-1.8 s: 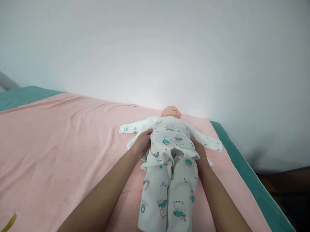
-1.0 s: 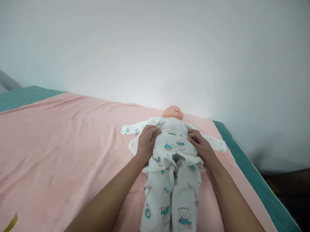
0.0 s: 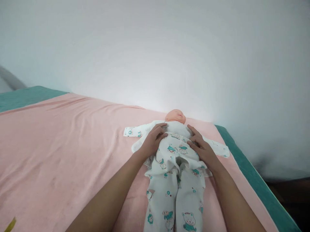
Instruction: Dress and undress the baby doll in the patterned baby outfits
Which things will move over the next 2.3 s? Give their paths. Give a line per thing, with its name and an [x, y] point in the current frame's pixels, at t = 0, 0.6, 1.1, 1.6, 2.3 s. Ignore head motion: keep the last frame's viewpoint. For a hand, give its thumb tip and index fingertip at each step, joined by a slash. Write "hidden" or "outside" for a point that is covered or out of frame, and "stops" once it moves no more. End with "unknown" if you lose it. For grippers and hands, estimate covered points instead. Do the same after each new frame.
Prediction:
white patterned baby pants: [176, 179] [174, 167] [174, 165] [173, 162] [173, 166]
left hand: [167, 133]/[164, 137] [169, 121]/[167, 122] [166, 120]/[165, 122] [166, 116]/[165, 118] [165, 121]/[168, 121]
right hand: [187, 140]/[188, 144] [185, 121]/[187, 126] [184, 122]/[186, 127] [186, 120]/[188, 125] [188, 125]/[183, 125]

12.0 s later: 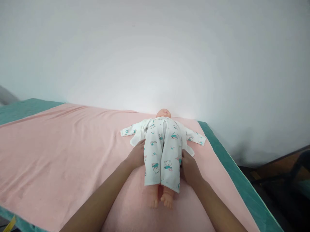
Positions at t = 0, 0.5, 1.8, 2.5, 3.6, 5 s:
white patterned baby pants: [163, 153] [162, 157] [160, 153] [155, 159] [163, 152] [160, 169]
white patterned baby shirt: [141, 128] [141, 128] [141, 128] [141, 128] [141, 128] [163, 131]
left hand: [153, 156]/[158, 151] [140, 159]/[149, 153] [139, 195]/[139, 194] [122, 204]/[123, 208] [159, 183]/[161, 187] [136, 139]/[140, 138]
right hand: [176, 158]/[171, 154] [187, 160]/[182, 163] [157, 190]/[152, 186] [153, 208]/[149, 214] [186, 193]/[180, 193] [190, 145]/[186, 142]

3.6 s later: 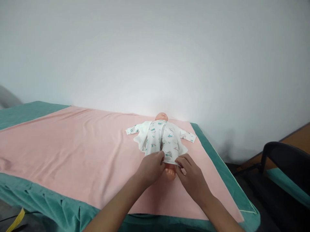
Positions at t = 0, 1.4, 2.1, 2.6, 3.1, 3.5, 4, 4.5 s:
white patterned baby pants: [163, 143] [160, 162] stops
white patterned baby shirt: [144, 131] [161, 129] [161, 129] [161, 138] stops
left hand: [161, 163]/[162, 164] [140, 135]/[143, 135] [155, 129]/[159, 129] [159, 119]/[160, 118] [160, 117]/[161, 118] [161, 118]/[162, 118] [162, 117]/[162, 117] [160, 120]/[162, 121]
right hand: [179, 165]/[175, 165] [183, 140]/[180, 138] [168, 134]/[165, 132] [162, 119]/[165, 122] [164, 119]/[165, 121] [163, 117]/[162, 117] [161, 120]/[161, 119] [161, 121]/[161, 119]

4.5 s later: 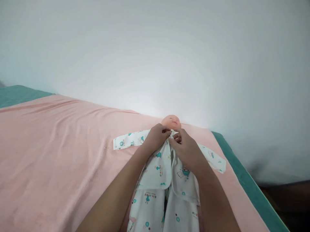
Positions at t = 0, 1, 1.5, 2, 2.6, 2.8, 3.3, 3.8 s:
left hand: [169, 131]/[172, 133] [170, 143]/[172, 143] [172, 142]/[174, 145] [170, 142]/[171, 140] [173, 148]/[173, 143] [171, 150]/[173, 144] [168, 148]/[170, 142] [172, 148]/[174, 144]
right hand: [171, 137]/[171, 131] [175, 144]/[173, 144] [176, 143]/[174, 142] [170, 148]/[170, 144] [177, 143]/[177, 139] [174, 134]/[175, 136] [168, 133]/[171, 136] [171, 134]/[171, 131]

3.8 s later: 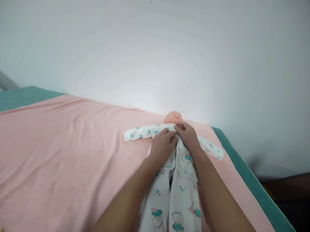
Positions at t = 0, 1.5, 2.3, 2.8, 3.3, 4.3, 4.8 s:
left hand: [177, 138]/[178, 134] [174, 137]/[174, 138] [175, 136]/[174, 135] [174, 136]/[174, 137] [173, 136]/[174, 137] [170, 147]/[174, 147] [174, 150]/[176, 150]
right hand: [175, 127]/[175, 125] [179, 147]/[179, 139] [173, 126]/[175, 129] [174, 126]/[174, 127] [176, 128]/[174, 125] [174, 155]/[177, 155] [176, 154]/[178, 157]

